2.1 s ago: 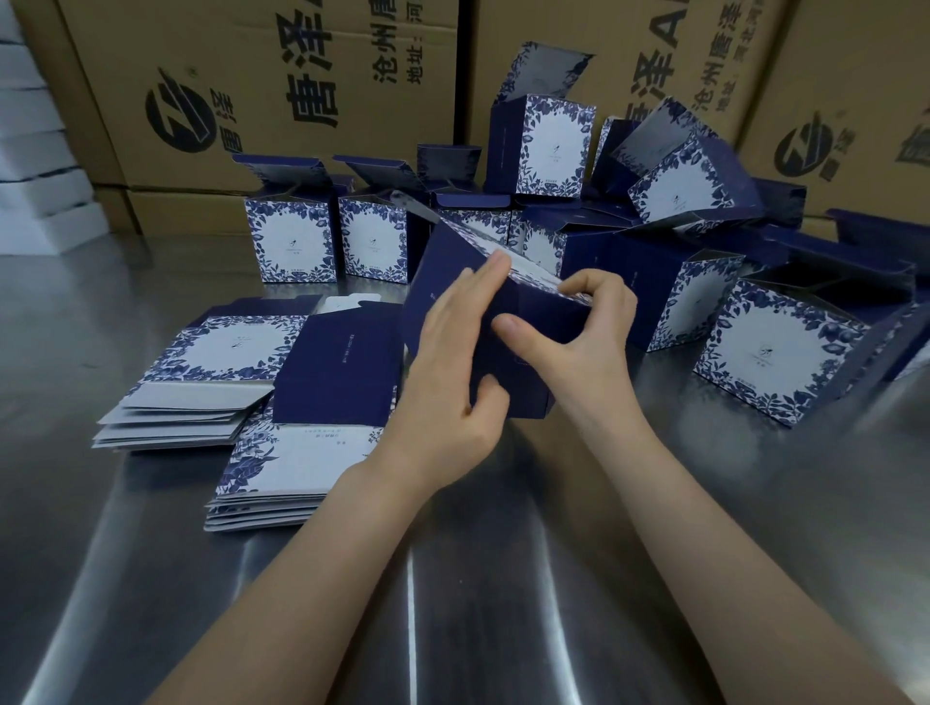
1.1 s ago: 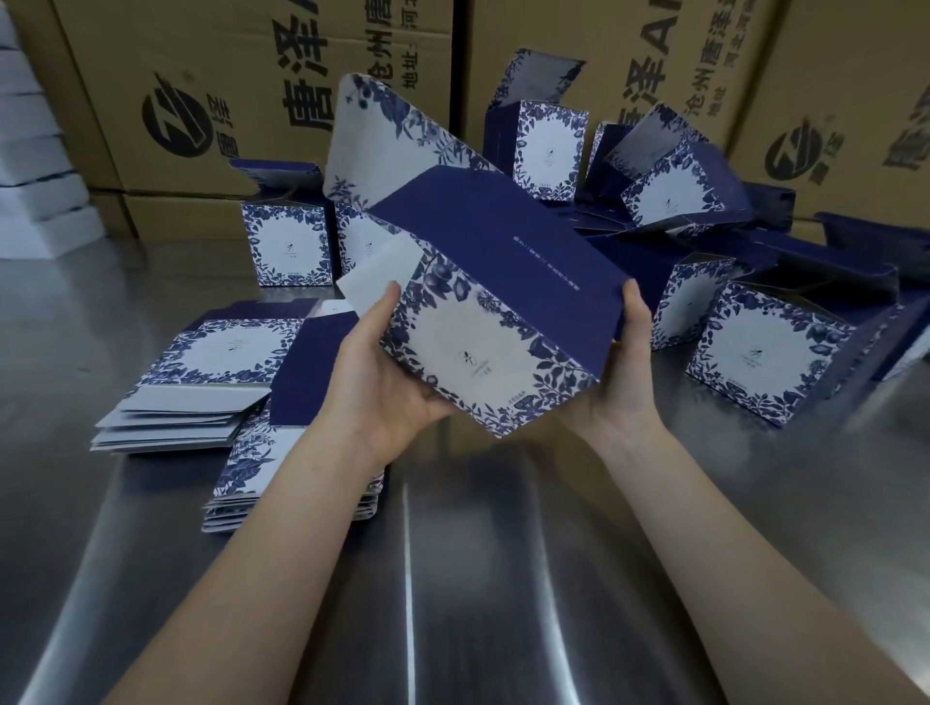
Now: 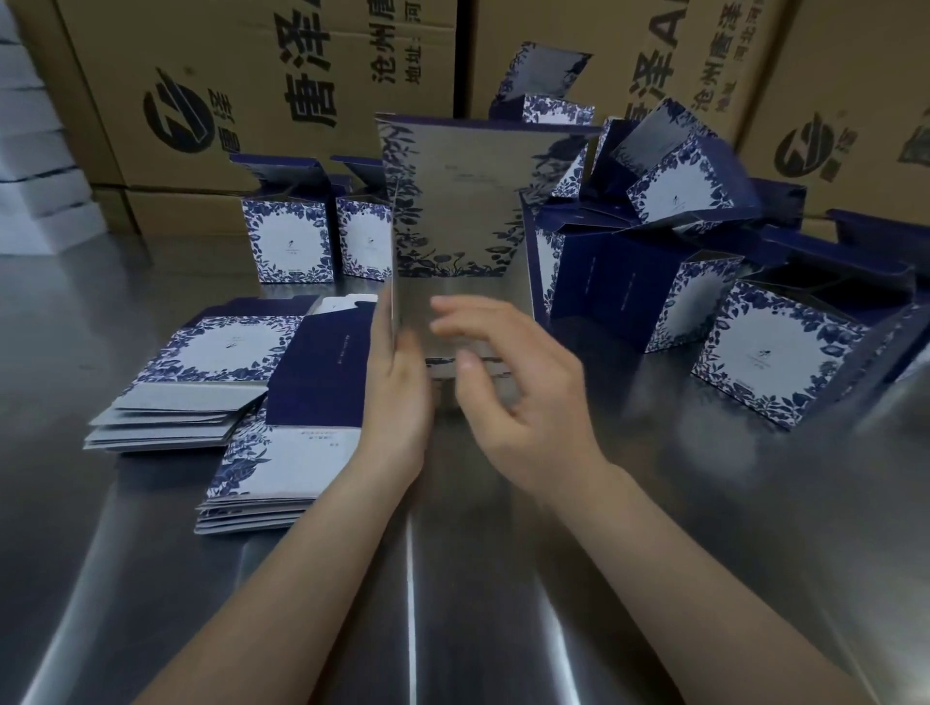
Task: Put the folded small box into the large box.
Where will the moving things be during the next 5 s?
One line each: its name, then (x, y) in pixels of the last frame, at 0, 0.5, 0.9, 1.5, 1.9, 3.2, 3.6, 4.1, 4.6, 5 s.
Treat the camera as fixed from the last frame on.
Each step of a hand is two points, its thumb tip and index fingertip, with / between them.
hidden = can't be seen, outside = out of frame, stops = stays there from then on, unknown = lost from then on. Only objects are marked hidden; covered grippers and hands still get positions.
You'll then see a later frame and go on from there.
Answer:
navy and white floral small box: (465, 283) (496, 297) (504, 281) (515, 302) (508, 305) (501, 314) (495, 313) (501, 307) (485, 279) (478, 326)
left hand: (413, 330)/(414, 310) (426, 338)/(408, 290) (446, 350)/(419, 295) (428, 383)/(422, 309) (427, 388)/(413, 310) (422, 388)/(413, 317) (417, 389)/(410, 318) (416, 387)/(411, 317) (415, 335)/(423, 313) (400, 338)/(395, 291)
right hand: (469, 347)/(444, 328) (583, 305)/(571, 266) (481, 330)/(458, 286) (432, 362)/(446, 359) (430, 350)/(443, 354) (431, 376)/(437, 389) (419, 362)/(427, 367) (414, 360)/(420, 368) (445, 306)/(408, 291) (619, 267)/(601, 205)

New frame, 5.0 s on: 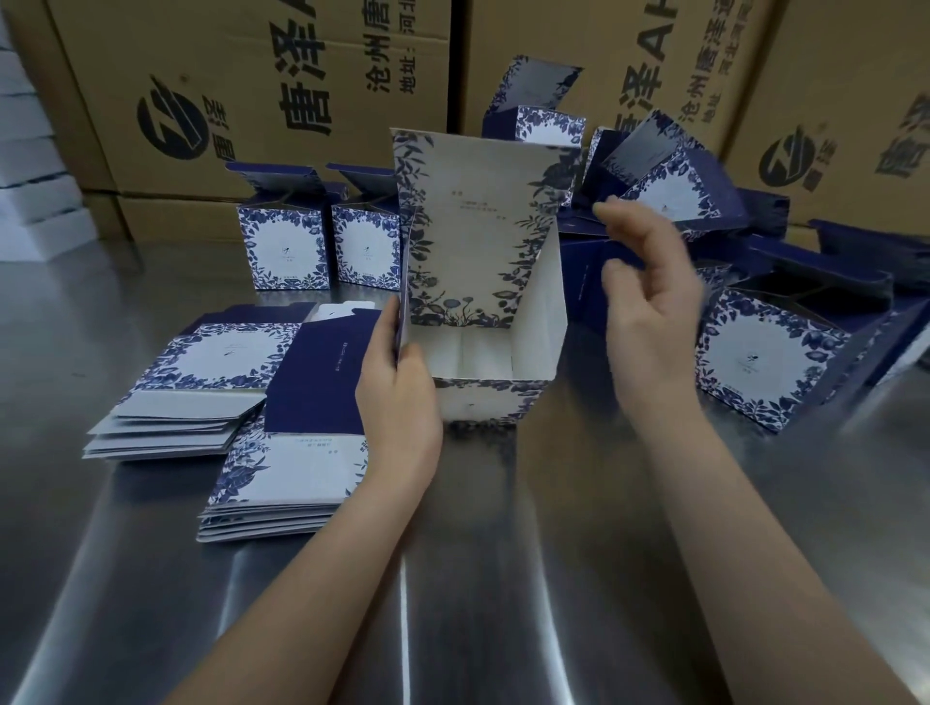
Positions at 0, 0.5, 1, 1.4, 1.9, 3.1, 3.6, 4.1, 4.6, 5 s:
navy and white floral small box: (477, 334) (496, 368) (498, 374) (493, 382) (488, 383) (482, 389) stops
left hand: (400, 346)/(395, 300) (423, 311)/(422, 263) (424, 309)/(453, 282) (428, 347)/(466, 309) (439, 319)/(464, 323) (427, 328)/(448, 319) (432, 344)/(445, 322) (417, 314)/(427, 281) (407, 311)/(395, 259) (419, 311)/(431, 302)
right hand: (614, 277)/(596, 218) (561, 285)/(540, 218) (548, 287)/(547, 223) (528, 319)/(543, 236) (529, 318)/(539, 249) (524, 335)/(519, 271) (527, 343)/(519, 267) (519, 323)/(530, 274) (522, 321)/(525, 285) (541, 313)/(526, 305)

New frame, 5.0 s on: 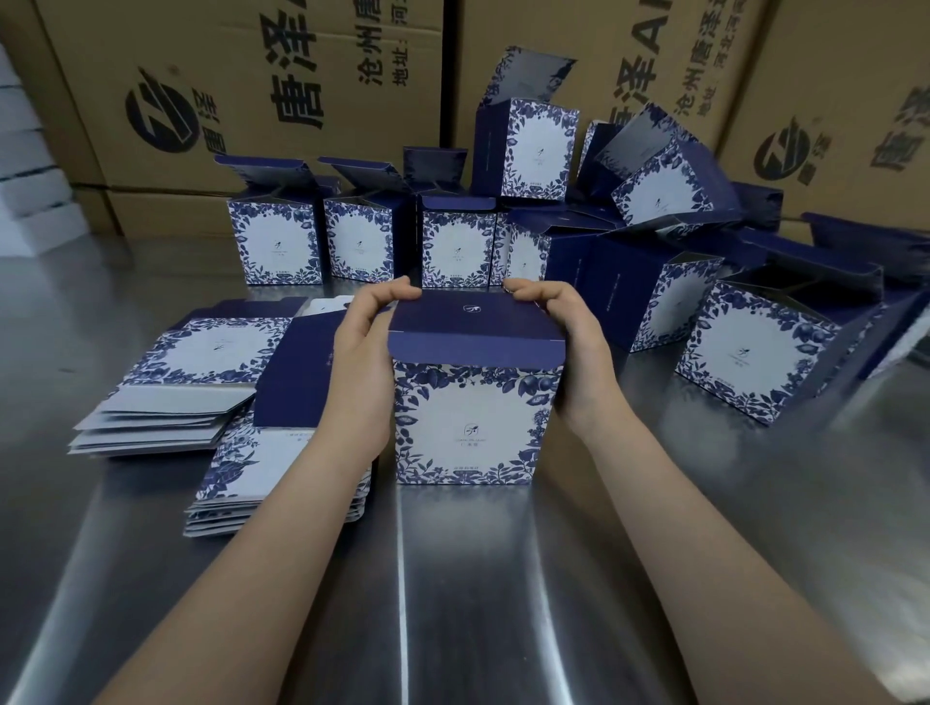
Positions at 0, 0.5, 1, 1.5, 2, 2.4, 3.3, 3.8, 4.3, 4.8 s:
navy and white floral small box: (472, 384) (470, 380) (466, 362) (465, 356) stops
left hand: (408, 304)/(420, 295) (416, 323)/(428, 292) (412, 295)/(426, 289) (447, 325)/(432, 280) (445, 326)/(451, 296) (445, 323)/(456, 310) (465, 320)/(471, 312) (468, 318)/(472, 312) (456, 320)/(457, 310) (430, 320)/(435, 305)
right hand: (532, 306)/(516, 298) (528, 305)/(519, 292) (528, 300)/(504, 295) (504, 327)/(503, 302) (501, 327)/(502, 302) (502, 325)/(503, 306) (479, 325)/(486, 310) (476, 321)/(479, 309) (490, 323)/(493, 305) (515, 323)/(508, 303)

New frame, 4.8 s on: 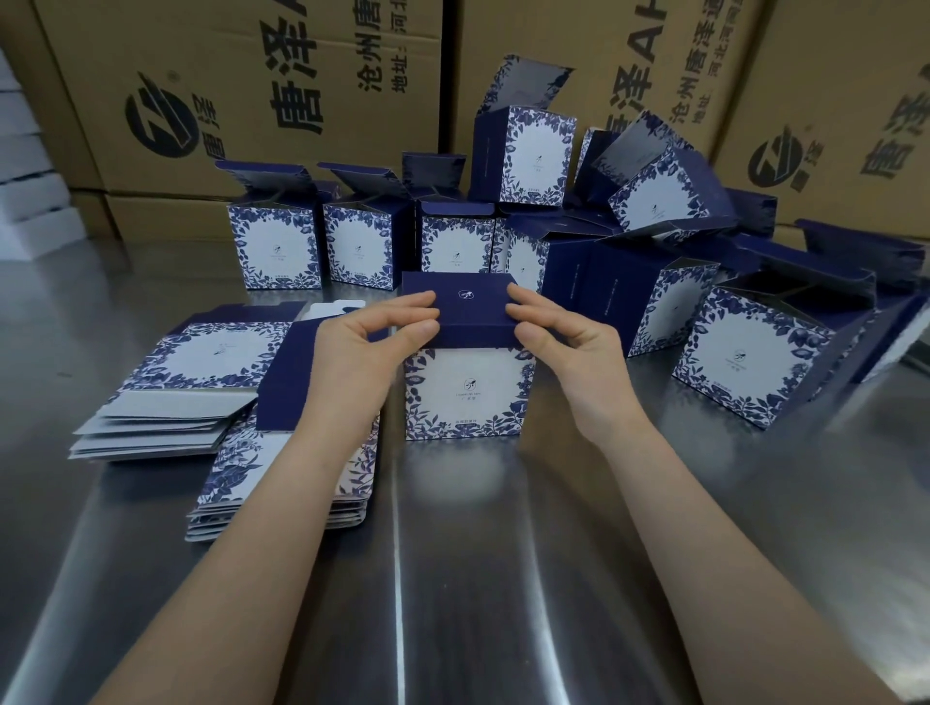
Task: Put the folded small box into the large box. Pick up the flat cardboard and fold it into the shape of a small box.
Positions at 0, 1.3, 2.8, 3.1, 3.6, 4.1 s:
navy and white floral small box: (466, 358) (508, 284) (572, 177) (584, 177) stops
navy and white floral cardboard box blank: (280, 381) (280, 381) (280, 381) (280, 381) (292, 380) (361, 380)
left hand: (431, 325)/(436, 310) (477, 336)/(493, 332) (567, 450)/(560, 456) (497, 381)/(504, 372) (389, 408)/(367, 372) (463, 371)/(446, 355)
right hand: (516, 328)/(508, 309) (549, 281)/(563, 246) (559, 216)/(587, 143) (506, 325)/(507, 274) (461, 401)/(432, 389) (452, 356)/(435, 369)

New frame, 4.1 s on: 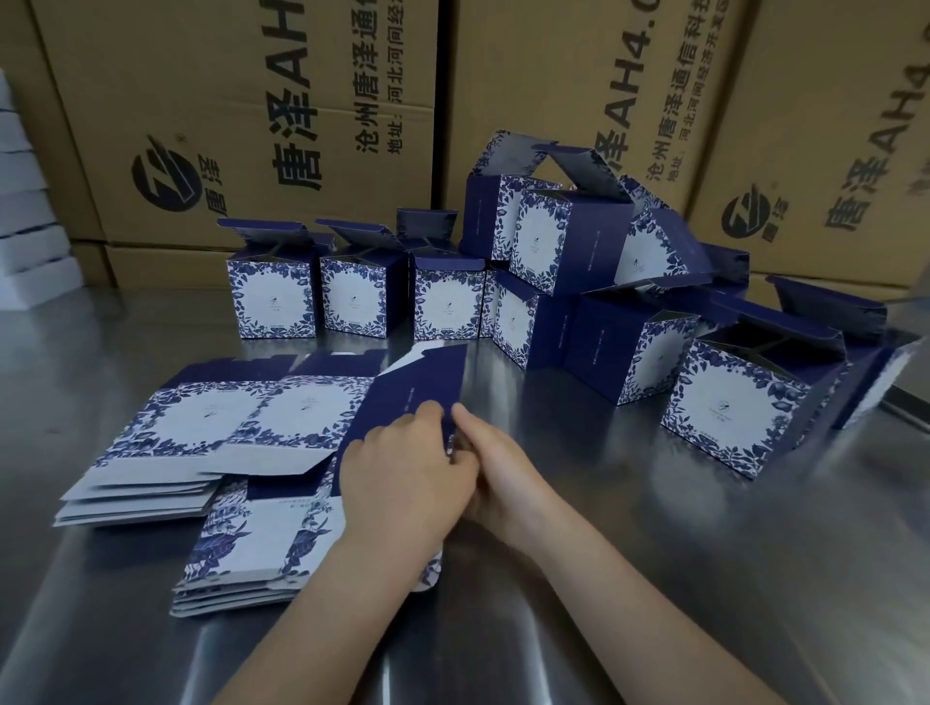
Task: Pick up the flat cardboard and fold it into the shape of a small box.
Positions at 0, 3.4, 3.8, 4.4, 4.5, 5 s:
navy and white floral cardboard box blank: (356, 443) hidden hidden (476, 374) (471, 366) (466, 350)

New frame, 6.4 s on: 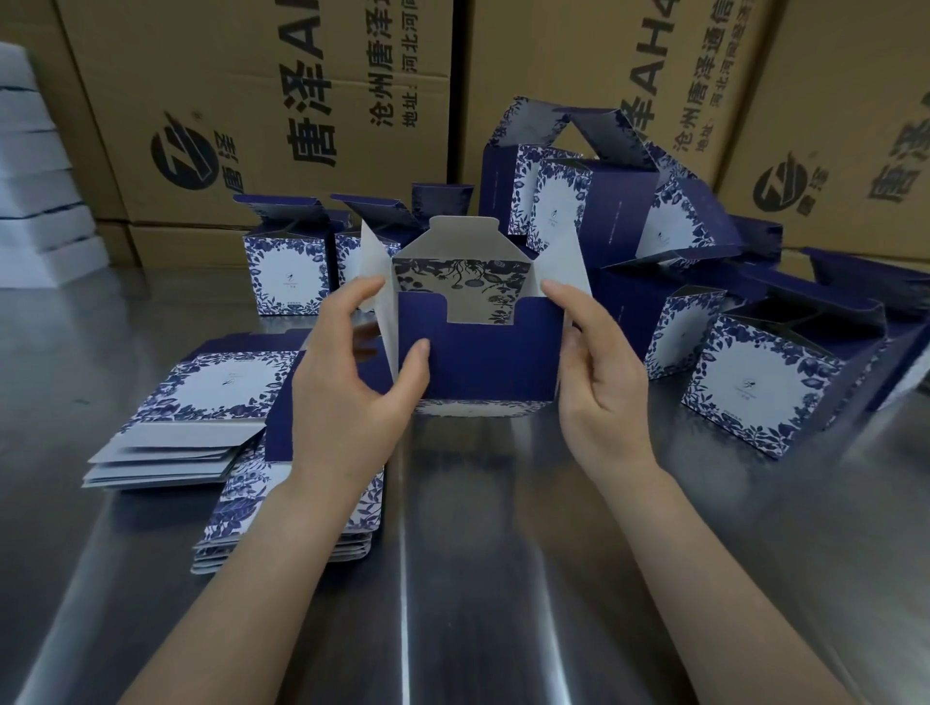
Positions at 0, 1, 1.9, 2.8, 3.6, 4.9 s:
navy and white floral cardboard box blank: (477, 327) (481, 336) (486, 356) (481, 367) (476, 379) (486, 342)
left hand: (425, 341)/(380, 278) (416, 361)/(418, 300) (445, 371)/(461, 330) (417, 325)/(410, 298) (403, 323)/(400, 303) (434, 336)/(400, 274)
right hand: (574, 330)/(550, 282) (528, 358)/(537, 278) (581, 337)/(538, 279) (527, 325)/(547, 276) (536, 330)/(545, 288) (543, 329)/(551, 267)

